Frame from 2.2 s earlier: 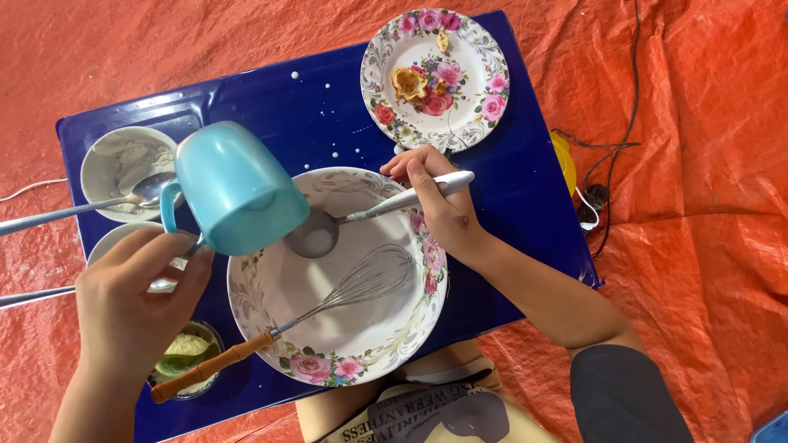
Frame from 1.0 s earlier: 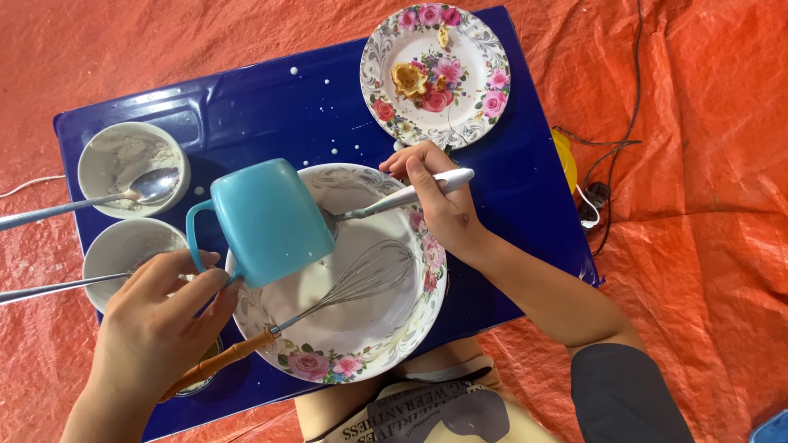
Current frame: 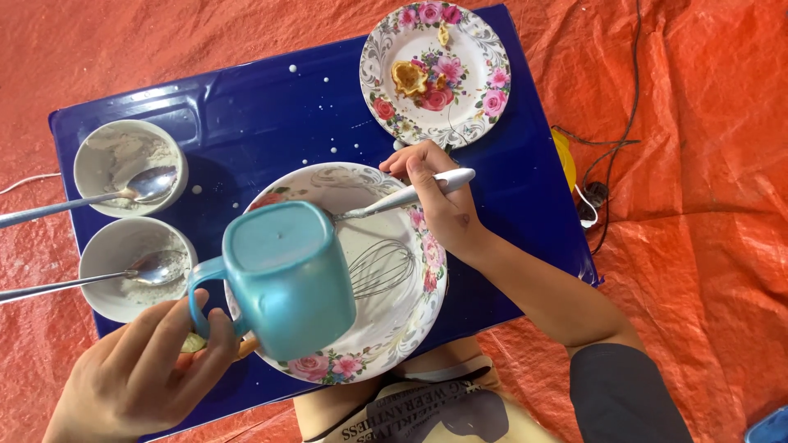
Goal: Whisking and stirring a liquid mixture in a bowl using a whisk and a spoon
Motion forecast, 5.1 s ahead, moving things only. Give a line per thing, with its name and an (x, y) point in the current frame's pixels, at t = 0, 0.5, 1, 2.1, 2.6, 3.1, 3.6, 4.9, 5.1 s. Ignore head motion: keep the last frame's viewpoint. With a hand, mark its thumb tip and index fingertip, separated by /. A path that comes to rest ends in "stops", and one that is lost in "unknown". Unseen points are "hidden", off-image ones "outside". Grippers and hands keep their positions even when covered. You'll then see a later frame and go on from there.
turquoise plastic mug: (287, 278) (259, 198) (250, 110) (257, 118) stops
wire whisk with wooden handle: (361, 276) (361, 276) (361, 276) (361, 276) (305, 346) (250, 363) (223, 334) (234, 335) (269, 333)
metal ladle spoon: (380, 206) (381, 205) (383, 207) (379, 210) (380, 210) (382, 209) (376, 214) (399, 226) (376, 236)
left hand: (247, 333)/(220, 317) (206, 263)/(191, 282) (205, 149)/(213, 176) (227, 391)/(199, 327) (292, 386)/(286, 360) (199, 343)/(228, 365) (173, 343)/(200, 338) (179, 315)/(201, 332) (218, 324)/(239, 341)
right hand: (411, 158)/(396, 173) (412, 158)/(397, 172) (413, 161)/(398, 174) (414, 164)/(400, 193) (414, 164)/(398, 195) (415, 167)/(401, 197) (406, 201)/(392, 213) (427, 207)/(411, 228) (419, 220)/(403, 242)

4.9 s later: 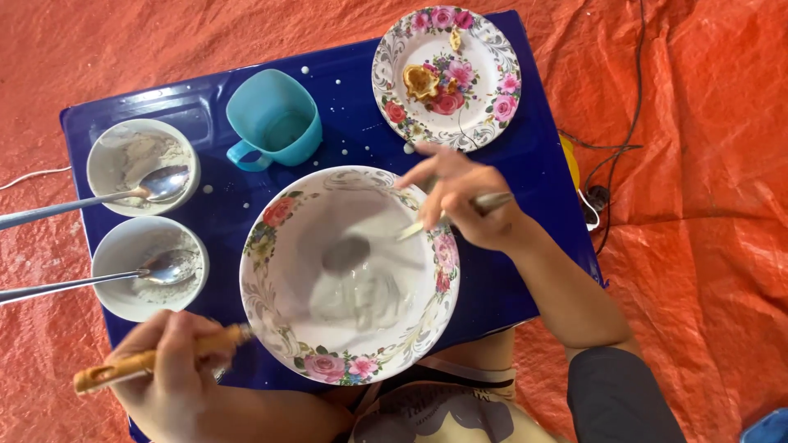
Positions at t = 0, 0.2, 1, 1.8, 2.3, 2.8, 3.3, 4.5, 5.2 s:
wire whisk with wooden handle: (246, 333) (280, 331) (247, 349) (248, 324) (281, 341) (244, 351) (274, 321) (176, 340) (245, 310)
metal ladle spoon: (414, 229) (391, 238) (423, 242) (422, 225) (399, 244) (429, 238) (401, 243) (422, 231) (420, 218)
left hand: (194, 313)/(215, 330) (233, 322)/(253, 340) (162, 333)/(186, 349) (174, 331)/(203, 340) (222, 349)/(232, 363) (174, 347)/(199, 368) (203, 336)/(212, 344) (30, 394)/(100, 384) (151, 305)/(193, 321)
right hand: (443, 210)/(424, 231) (435, 223)/(415, 244) (449, 210)/(441, 247) (462, 204)/(446, 238) (442, 225)/(430, 252) (462, 218)/(448, 251) (445, 237)/(431, 255) (448, 155)/(444, 210) (532, 154)/(484, 194)

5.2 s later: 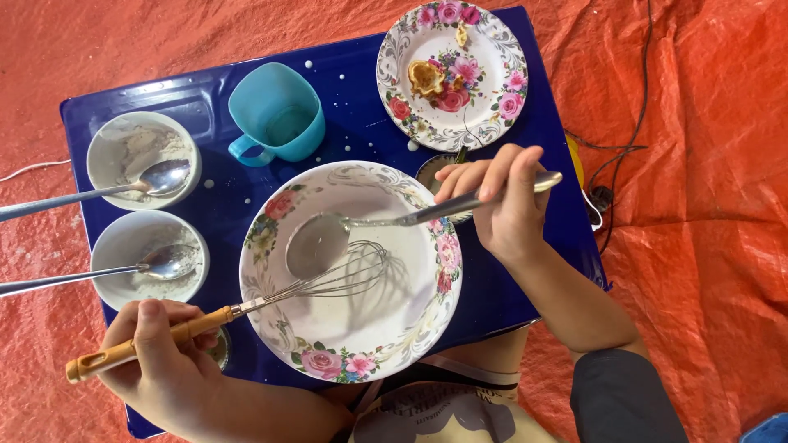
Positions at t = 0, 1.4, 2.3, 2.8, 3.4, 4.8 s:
wire whisk with wooden handle: (244, 308) (218, 296) stops
metal ladle spoon: (421, 217) (429, 234) (460, 247) (418, 263) (426, 205) (418, 241)
left hand: (148, 302)/(190, 318) (107, 314)/(151, 329) (112, 313)/(157, 327) (113, 312)/(154, 323) (112, 311)/(158, 323) (115, 305)/(157, 324)
right hand: (537, 153)/(487, 194) (478, 159)/(473, 191) (568, 193)/(480, 236) (451, 210)/(430, 253) (500, 157)/(478, 191) (459, 172)/(448, 218)

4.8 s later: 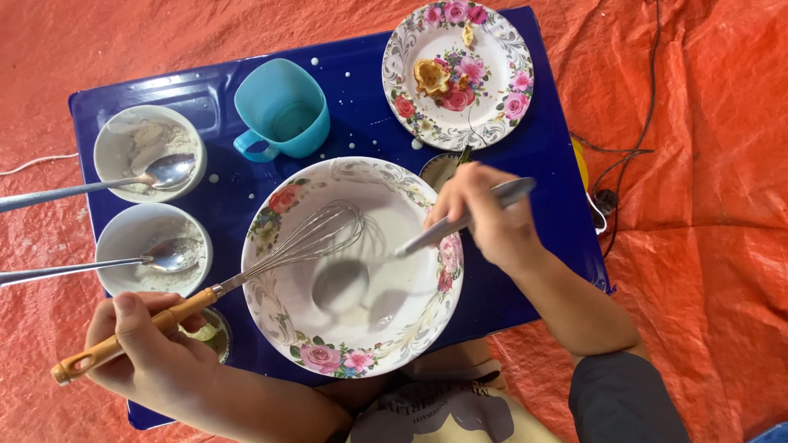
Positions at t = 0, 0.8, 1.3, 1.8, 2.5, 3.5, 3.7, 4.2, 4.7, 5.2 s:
wire whisk with wooden handle: (224, 288) (281, 344) (278, 359) (269, 397) (268, 352) (291, 367) (287, 356) (238, 368) (293, 371) (267, 374)
metal ladle spoon: (424, 240) (413, 246) (404, 241) (411, 261) (414, 253) (426, 252) (409, 275) (439, 260) (413, 258) (426, 263)
left hand: (123, 297)/(164, 317) (259, 353)/(267, 354) (281, 361)/(276, 379) (260, 428)/(270, 405) (262, 367)/(267, 373) (290, 379)/(284, 386) (284, 375)/(290, 368) (215, 372)/(231, 386) (274, 392)/(283, 391) (242, 374)/(264, 377)
right hand: (466, 171)/(454, 217) (461, 256)/(442, 255) (411, 253)/(413, 250) (410, 290)/(421, 277) (463, 299)/(444, 285) (461, 276)/(444, 279) (450, 292)/(435, 292) (472, 267)/(458, 281) (451, 287)/(440, 286) (462, 271)/(455, 285)

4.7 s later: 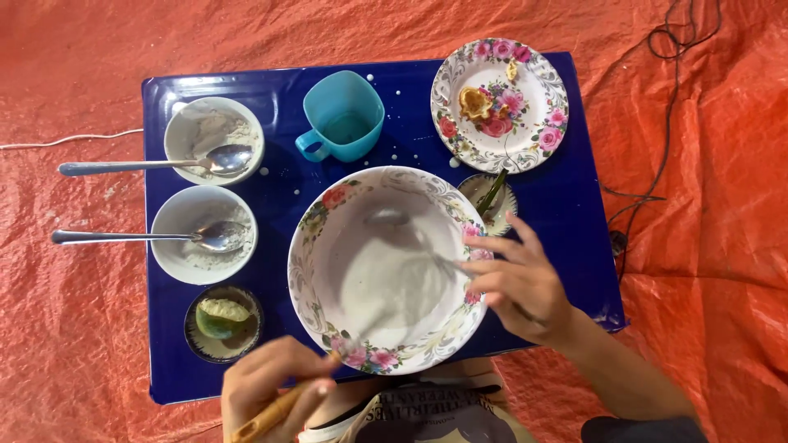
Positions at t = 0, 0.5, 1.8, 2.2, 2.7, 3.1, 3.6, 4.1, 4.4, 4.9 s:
wire whisk with wooden handle: (332, 358) (307, 358) (291, 317) (291, 304) (325, 291) (331, 287) (322, 316) (305, 304) (303, 315) (308, 305)
metal ladle spoon: (453, 265) (466, 270) (474, 229) (457, 232) (445, 243) (447, 245) (466, 252) (454, 234) (454, 239) (452, 230)
left hand: (316, 374)/(319, 377) (286, 355)/(303, 361) (221, 297)/(248, 325) (227, 287)/(252, 305) (283, 291)/(295, 313) (282, 282)/(297, 309) (293, 298)/(285, 325) (235, 276)/(263, 299) (232, 284)/(263, 316) (246, 281)/(275, 301)
right hand: (491, 295)/(474, 295) (503, 280)/(489, 295) (548, 217)/(507, 248) (523, 216)/(494, 247) (506, 241)/(479, 265) (508, 240)/(484, 268) (522, 221)/(503, 262) (506, 219)/(491, 256) (511, 217)/(489, 252) (509, 215)/(485, 249)

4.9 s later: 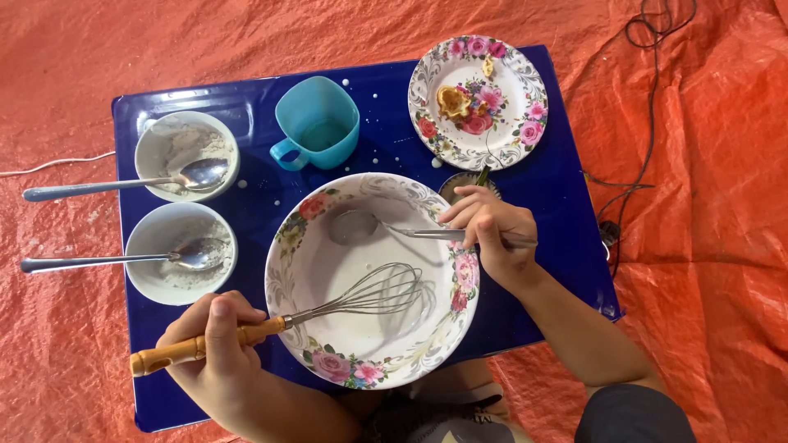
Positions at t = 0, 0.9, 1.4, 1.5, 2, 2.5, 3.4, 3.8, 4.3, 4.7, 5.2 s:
wire whisk with wooden handle: (289, 321) (283, 334) (280, 315) (280, 331) (258, 321) (280, 303) (276, 332) (263, 326) (291, 319) (298, 319) (268, 340)
metal ladle spoon: (432, 234) (447, 245) (440, 236) (443, 246) (450, 240) (434, 237) (446, 250) (445, 240) (421, 262) (426, 256) (455, 256)
left hand: (221, 301)/(254, 319) (212, 304)/(243, 329) (190, 318)/(238, 332) (191, 327)/(235, 340) (156, 322)/(197, 339) (198, 302)/(237, 331) (207, 308)/(241, 344) (177, 318)/(208, 337) (204, 320)/(214, 338) (223, 321)/(248, 344) (180, 315)/(217, 353)
right hand: (487, 215)/(468, 251) (498, 213)/(485, 254) (500, 233)/(480, 260) (500, 231)/(482, 262) (500, 214)/(489, 260) (478, 226)/(468, 261) (491, 222)/(479, 265) (498, 233)/(478, 264) (480, 262)/(460, 278) (496, 252)/(469, 275) (532, 230)/(489, 268)

